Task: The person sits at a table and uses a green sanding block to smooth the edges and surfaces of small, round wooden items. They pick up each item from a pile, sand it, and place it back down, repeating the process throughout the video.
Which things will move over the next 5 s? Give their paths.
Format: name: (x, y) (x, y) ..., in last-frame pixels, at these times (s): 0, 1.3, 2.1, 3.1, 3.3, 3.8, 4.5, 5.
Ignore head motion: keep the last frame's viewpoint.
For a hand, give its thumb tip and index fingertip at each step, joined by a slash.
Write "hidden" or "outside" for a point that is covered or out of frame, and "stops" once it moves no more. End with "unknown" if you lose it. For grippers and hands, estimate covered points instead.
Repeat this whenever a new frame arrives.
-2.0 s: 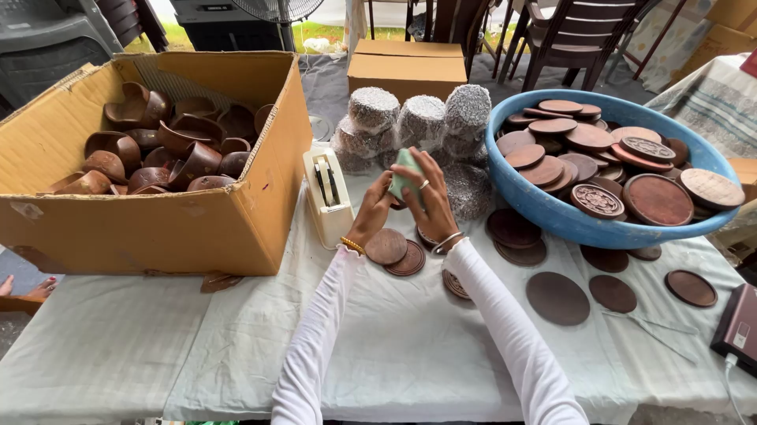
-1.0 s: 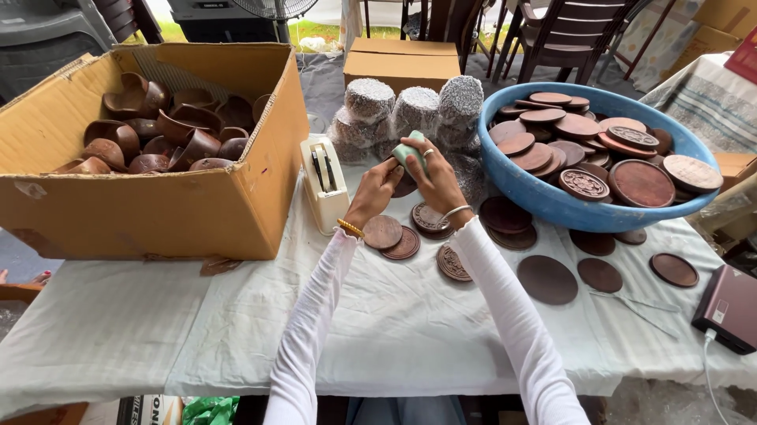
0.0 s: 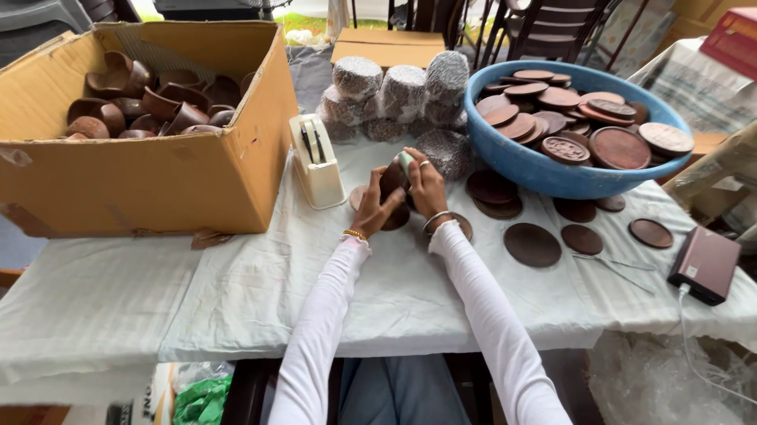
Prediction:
green sanding pad: (407, 163) (407, 166) (406, 169) (380, 181) (401, 180) (404, 167) (385, 156) (387, 153)
round dark wooden coaster holder: (394, 183) (393, 189) (393, 194) (382, 199) (390, 203) (388, 188) (381, 186) (381, 183)
left hand: (396, 188)/(387, 169) (404, 212)/(385, 181) (404, 212)/(385, 182) (393, 196)/(358, 155) (397, 208)/(365, 162) (401, 207)/(377, 173) (399, 202)/(382, 196) (398, 202)/(382, 197)
right hand: (413, 159)/(407, 148) (416, 164)/(409, 165) (415, 165)/(407, 169) (384, 186)/(386, 173) (405, 177)/(402, 171) (414, 161)/(408, 162) (386, 153)/(384, 147) (385, 153)/(383, 145)

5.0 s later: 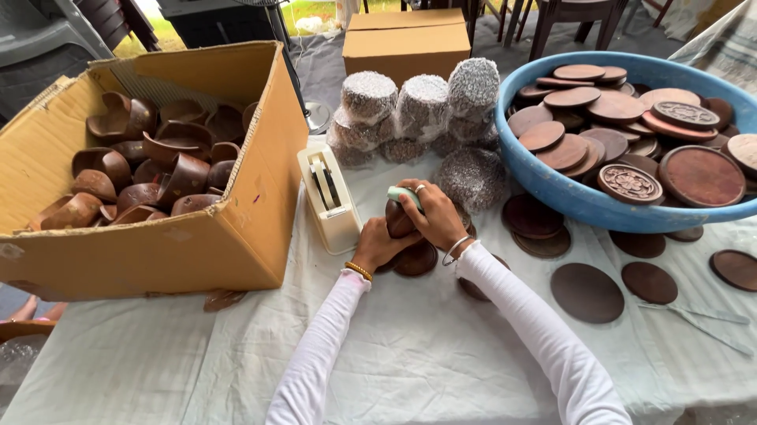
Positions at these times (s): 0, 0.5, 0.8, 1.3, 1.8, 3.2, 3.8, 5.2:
green sanding pad: (405, 196) (403, 194) (391, 209) (404, 198) (389, 225) (392, 238) (407, 211) (418, 210)
round dark wooden coaster holder: (401, 217) (405, 218) (405, 219) (405, 219) hidden hidden (410, 230) (419, 235)
left hand: (420, 237)/(403, 230) (426, 235)/(409, 226) (413, 233)/(406, 219) (426, 238)/(406, 233) (418, 236)/(408, 221) (418, 246)/(408, 236) (424, 246)/(408, 242) (431, 248)/(415, 246)
right hand: (402, 197)/(401, 187) (406, 200)/(403, 185) (394, 224)/(385, 210) (411, 201)/(400, 195) (390, 227)/(381, 219) (392, 234)/(391, 224) (415, 203)/(406, 199) (420, 200)/(419, 201)

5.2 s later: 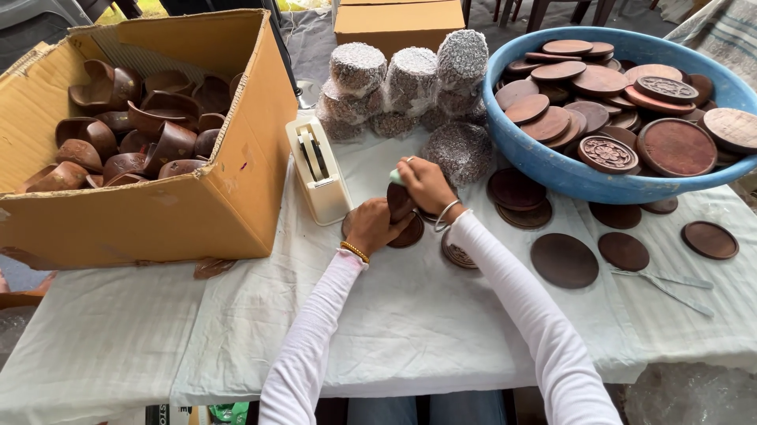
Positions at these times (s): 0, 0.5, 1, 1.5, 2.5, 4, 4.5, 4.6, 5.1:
green sanding pad: (399, 176) (374, 196) (388, 173) (397, 179) (413, 160) (394, 172) (396, 170) (397, 174) (402, 167)
round dark wooden coaster holder: (400, 202) (397, 203) (395, 203) (401, 208) (406, 181) (399, 181) (402, 185) (400, 186) (405, 191)
left hand: (411, 215)/(396, 213) (408, 210)/(396, 199) (411, 215)/(392, 210) (411, 214)/(398, 212) (422, 201)/(390, 152) (367, 169)/(403, 167) (374, 171)/(407, 165) (372, 174)/(405, 167) (376, 172)/(411, 171)
right hand: (401, 165)/(401, 168) (379, 184)/(379, 180) (392, 168)/(388, 169) (395, 174)/(396, 174) (415, 150)/(418, 168) (401, 183)/(400, 171) stops

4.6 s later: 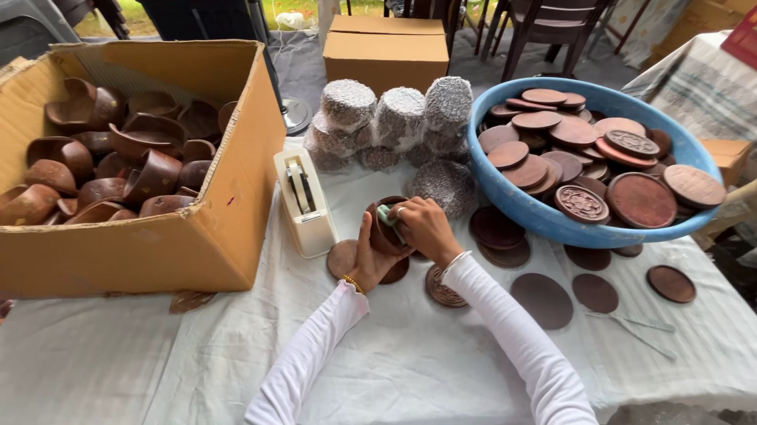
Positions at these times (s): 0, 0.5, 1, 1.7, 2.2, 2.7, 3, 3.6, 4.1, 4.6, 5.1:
green sanding pad: (388, 216) (393, 210) (403, 241) (397, 230) (411, 257) (399, 246) (407, 254) (399, 249) (393, 225) (404, 250) (394, 235)
right hand: (400, 226)/(392, 216) (395, 226)/(388, 216) (398, 245)/(391, 231) (395, 229)/(391, 217) (401, 250)/(395, 237) (388, 232)/(387, 220) (396, 254)/(393, 240) (388, 242)/(385, 225) (393, 226)/(388, 213) (404, 234)/(413, 222) (395, 228)/(393, 215)

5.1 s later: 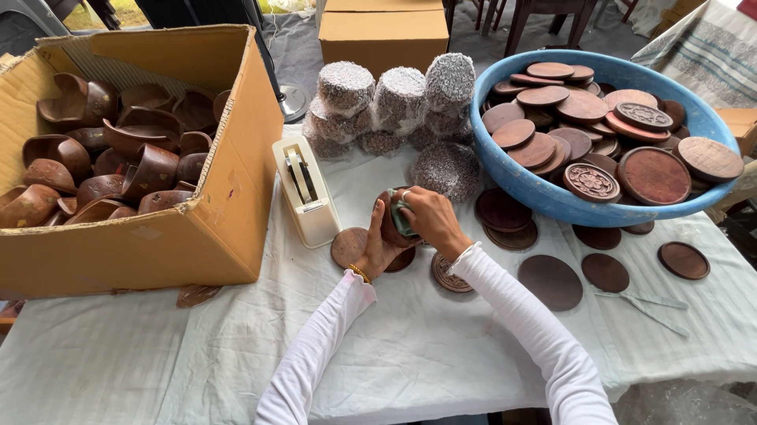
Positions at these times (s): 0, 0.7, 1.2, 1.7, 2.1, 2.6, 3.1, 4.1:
green sanding pad: (401, 217) (407, 221) (410, 232) (400, 212) (411, 219) (407, 209) stops
right hand: (402, 211)/(400, 197) (411, 223)/(407, 220) (405, 227)/(404, 212) (406, 236)/(393, 201) (413, 232)/(409, 211) (408, 211)/(408, 192) (409, 218)/(396, 203) (398, 214)/(390, 198)

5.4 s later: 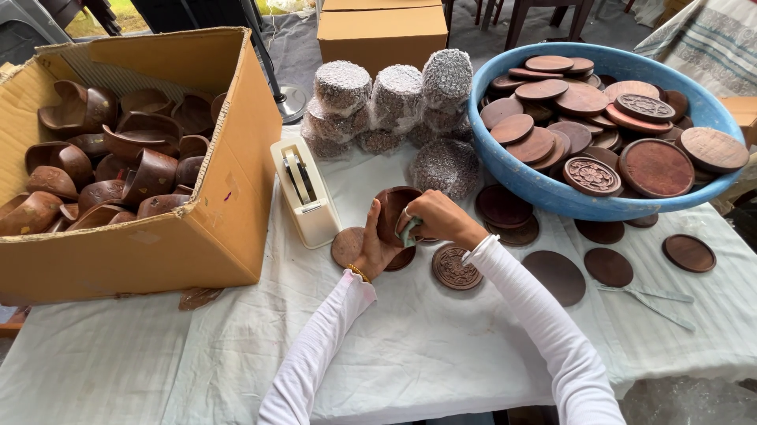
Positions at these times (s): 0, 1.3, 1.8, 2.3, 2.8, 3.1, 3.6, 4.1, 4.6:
green sanding pad: (409, 230) (404, 205) (417, 241) (416, 233) (415, 224) (411, 215) (406, 219) (401, 205) (409, 228)
right hand: (414, 234)/(403, 223) (405, 209)/(402, 195) (406, 229)/(417, 220) (408, 216)/(398, 199) (409, 211)/(424, 209) (408, 204)/(418, 201) (414, 233)/(403, 217) (408, 210)/(411, 198) (403, 220)/(401, 212)

